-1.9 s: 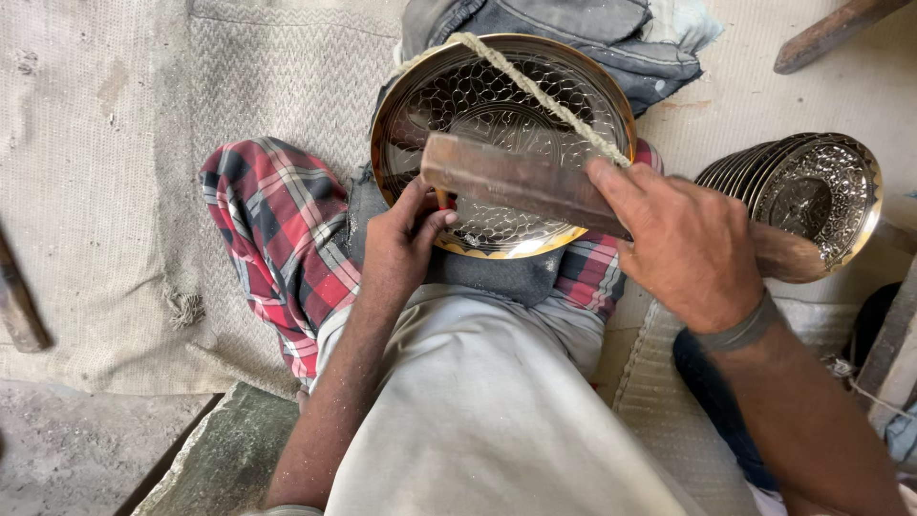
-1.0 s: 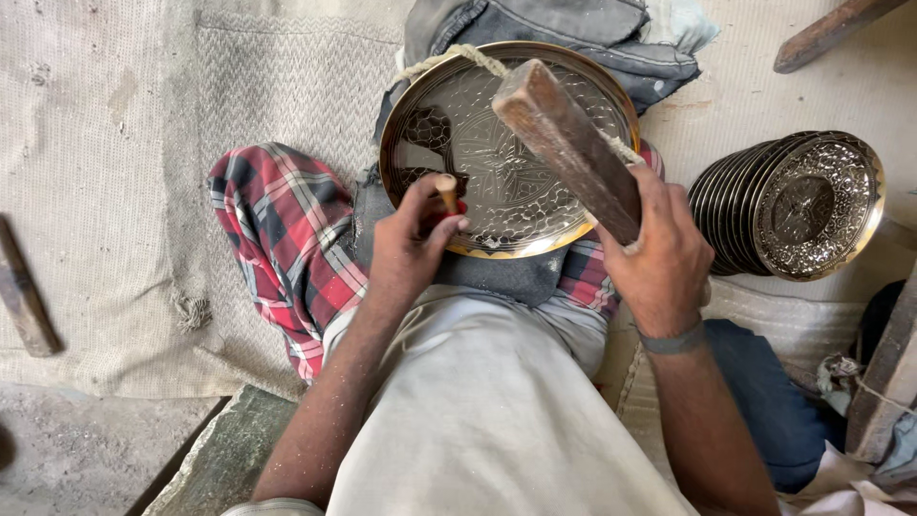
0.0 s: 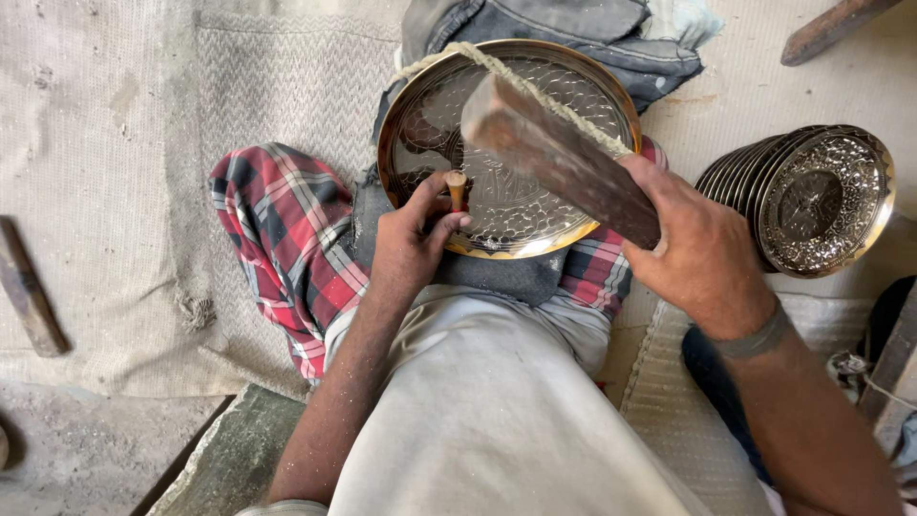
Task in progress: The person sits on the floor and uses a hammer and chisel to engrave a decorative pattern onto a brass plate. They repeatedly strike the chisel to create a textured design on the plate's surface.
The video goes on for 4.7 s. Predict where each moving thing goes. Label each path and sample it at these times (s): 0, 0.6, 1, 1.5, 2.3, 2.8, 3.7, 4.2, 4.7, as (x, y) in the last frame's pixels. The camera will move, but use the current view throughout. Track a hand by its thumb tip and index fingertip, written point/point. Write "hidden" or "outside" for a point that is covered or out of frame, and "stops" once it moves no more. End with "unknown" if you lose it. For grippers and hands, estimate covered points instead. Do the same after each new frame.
wooden mallet bar: (595, 179) (663, 139) (596, 196) (611, 224) (599, 212) (593, 178) (610, 166) (603, 221) (600, 184)
right hand: (623, 235)/(627, 155) (634, 213)/(662, 139) (611, 245)/(608, 169) (635, 254)/(617, 178) (612, 250)/(603, 179) (613, 251)/(636, 162) (609, 238)/(632, 162) (617, 257)/(616, 181) (616, 247)/(642, 162)

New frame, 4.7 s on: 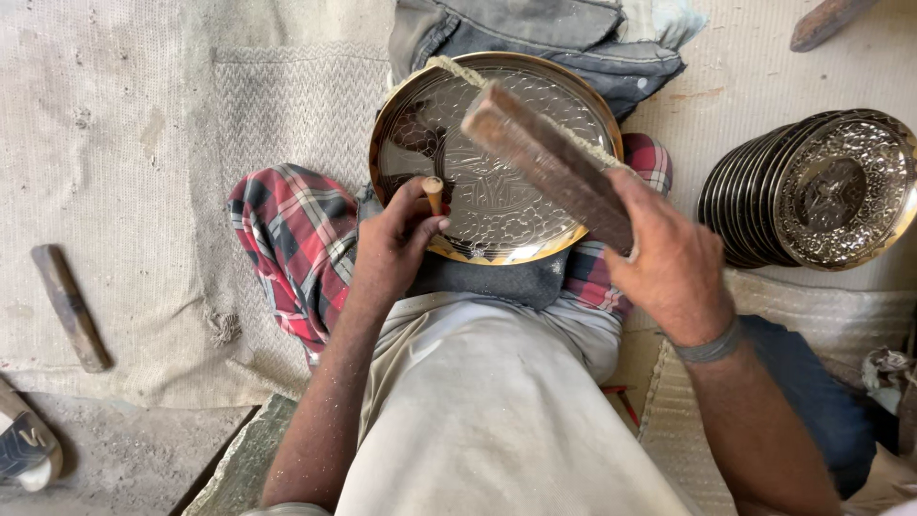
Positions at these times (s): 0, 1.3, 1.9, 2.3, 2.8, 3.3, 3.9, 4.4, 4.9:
wooden mallet bar: (576, 182) (633, 173) (600, 175) (634, 174) (593, 184) (562, 211) (626, 103) (670, 121) (725, 260)
small orange-handled chisel: (436, 201) (324, 187) (371, 194) (375, 217) (349, 207) (350, 184) (464, 52) (361, 115) (507, 242)
large engraved brass plate: (497, 158) (500, 159) (490, 167) (495, 186) (467, 183) (476, 186) (485, 188) (498, 183) (488, 194)
left hand: (445, 219)/(431, 178) (354, 203)/(324, 171) (383, 203)/(368, 205) (387, 224)/(374, 223) (362, 217)/(356, 217) (361, 186)/(350, 182) (470, 80)/(469, 39) (380, 140)/(379, 111) (500, 267)/(526, 219)
right hand: (599, 244)/(613, 158) (613, 231)/(665, 172) (584, 226)/(629, 180) (605, 234)/(654, 194) (574, 245)/(619, 206) (559, 255)/(596, 215) (599, 168)/(644, 101) (606, 189)/(659, 131) (636, 306)/(677, 284)

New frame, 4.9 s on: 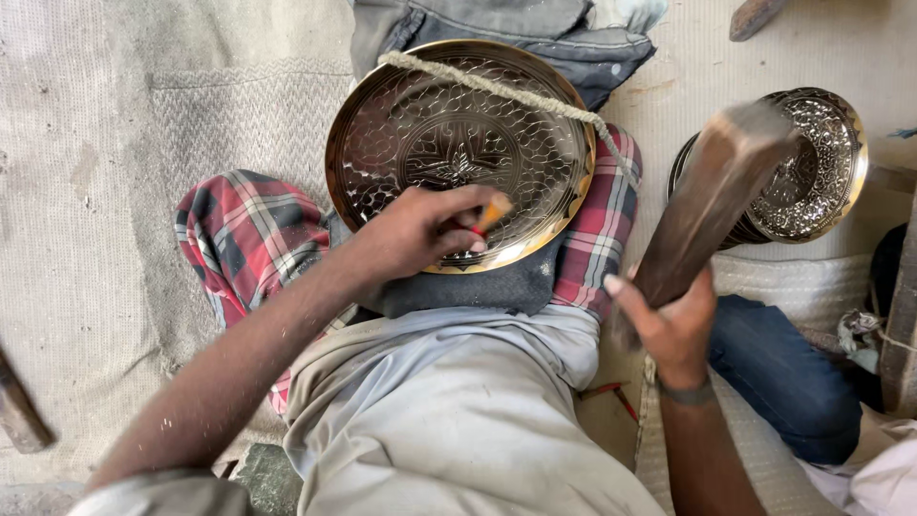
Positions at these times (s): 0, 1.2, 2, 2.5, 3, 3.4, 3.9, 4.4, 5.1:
wooden mallet bar: (692, 226) (665, 276) (608, 282) (612, 266) (674, 262) (676, 263) (633, 266) (774, 272) (598, 201)
small orange-handled chisel: (486, 221) (512, 241) (509, 243) (507, 234) (510, 235) (508, 236) (509, 238) (503, 230) (457, 208)
left hand: (480, 248)/(503, 195) (498, 265)/(533, 225) (495, 258)/(535, 226) (498, 254)/(529, 213) (493, 260)/(529, 216) (493, 260)/(530, 216) (490, 262)/(525, 220) (490, 249)/(523, 211) (462, 236)/(451, 187)
right hand: (614, 282)/(651, 256) (614, 323)/(647, 288) (622, 332)/(643, 287) (616, 324)/(633, 276) (624, 307)/(660, 263) (620, 313)/(648, 283) (632, 314)/(660, 268) (653, 295)/(714, 261) (624, 250)/(628, 181)

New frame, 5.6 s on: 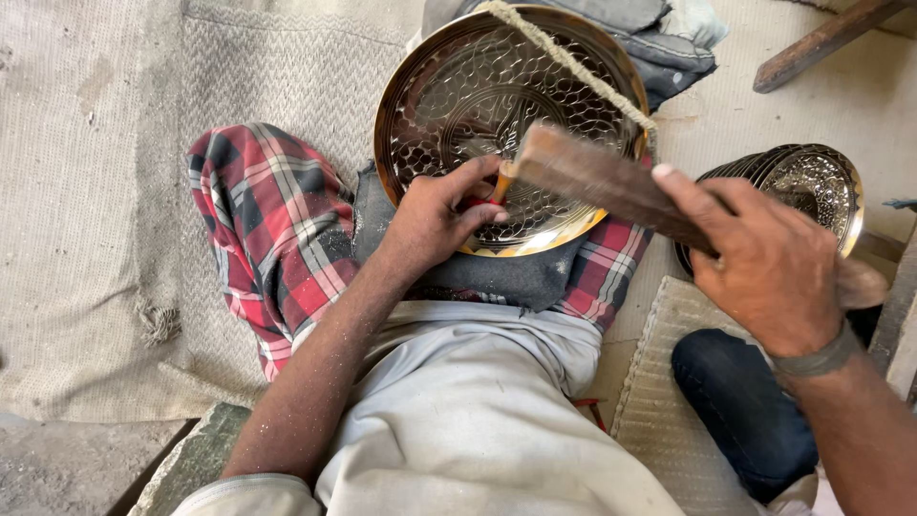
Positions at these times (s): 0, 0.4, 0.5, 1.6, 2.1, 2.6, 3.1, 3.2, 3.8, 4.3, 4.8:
wooden mallet bar: (673, 211) (654, 194) (645, 202) (661, 213) (649, 171) (646, 185) (665, 176) (656, 218) (660, 227) (645, 178) (653, 149)
right hand: (686, 238)/(658, 173) (680, 264)/(687, 169) (680, 266)/(672, 176) (689, 271)/(673, 182) (655, 236)/(697, 157) (678, 262)/(678, 168) (657, 262)/(700, 167) (674, 261)/(666, 180) (686, 272)/(666, 195) (657, 232)/(675, 152) (681, 230)/(687, 132)

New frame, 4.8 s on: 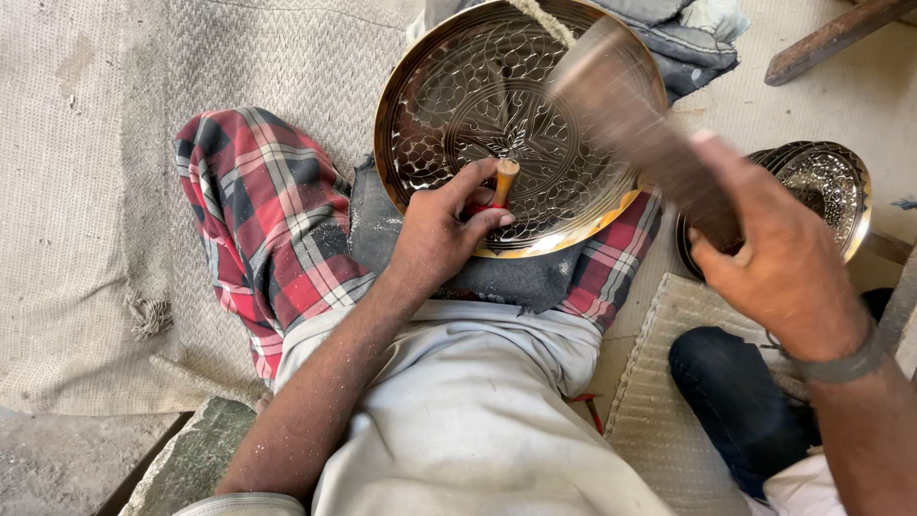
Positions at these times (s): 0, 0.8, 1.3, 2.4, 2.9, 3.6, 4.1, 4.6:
wooden mallet bar: (666, 155) (683, 224) (661, 202) (659, 256) (720, 261) (713, 246) (697, 264) (679, 263)
small orange-handled chisel: (503, 186) (505, 191) (497, 184) (541, 211) (543, 213) (543, 215) (540, 221) (539, 223)
left hand: (508, 220)/(496, 166) (506, 223)/(504, 169) (512, 206)/(501, 156) (525, 232)/(566, 191) (523, 231)/(566, 194) (528, 237)/(569, 195) (525, 239)/(576, 203) (520, 240)/(570, 207)
right hand: (689, 237)/(704, 140) (711, 260)/(682, 179) (687, 264)/(706, 189) (641, 305)/(678, 265) (650, 306)/(690, 267) (653, 300)/(689, 267) (642, 302)/(674, 267) (638, 307)/(679, 275)

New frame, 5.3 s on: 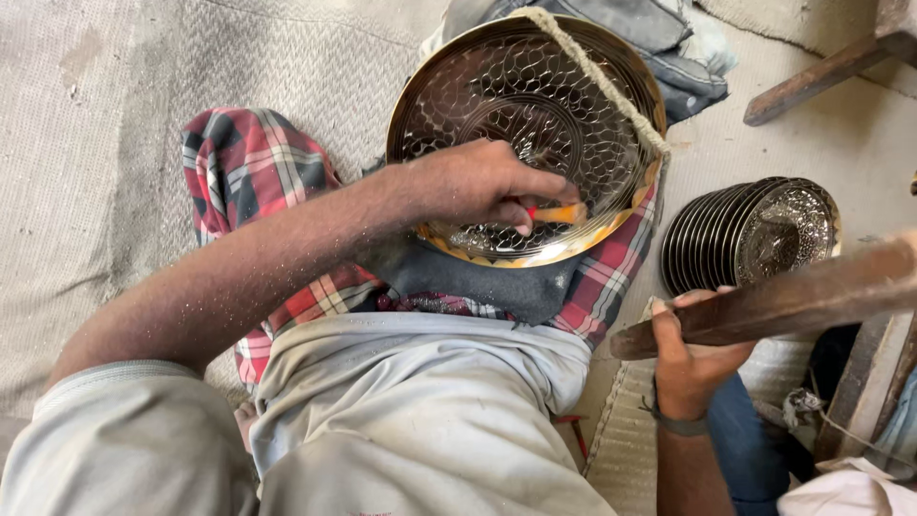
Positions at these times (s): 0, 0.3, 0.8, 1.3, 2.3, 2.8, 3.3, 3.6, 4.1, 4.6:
wooden mallet bar: (781, 305) (688, 276) (713, 291) (636, 279) (659, 257) (718, 260) (648, 254) (679, 255) (640, 261) (628, 271)
small orange-handled chisel: (553, 215) (551, 222) (554, 228) (554, 231) (533, 201) (534, 208) (535, 206) (532, 207) (532, 210) (526, 217)
left hand: (532, 239)/(577, 202) (528, 242)/(578, 210) (531, 240)/(581, 218) (533, 241)/(579, 223) (514, 222)/(553, 184) (520, 229)/(558, 189) (516, 226)/(559, 188) (516, 225)/(559, 189) (510, 226)/(557, 189) (507, 235)/(552, 202)
right hand: (656, 307)/(694, 291) (630, 315)/(671, 286) (632, 314)/(672, 288) (635, 316)/(671, 287) (618, 304)/(659, 271) (645, 296)/(680, 257) (641, 297)/(680, 256) (637, 300)/(667, 261) (640, 300)/(670, 265) (601, 324)/(633, 286)

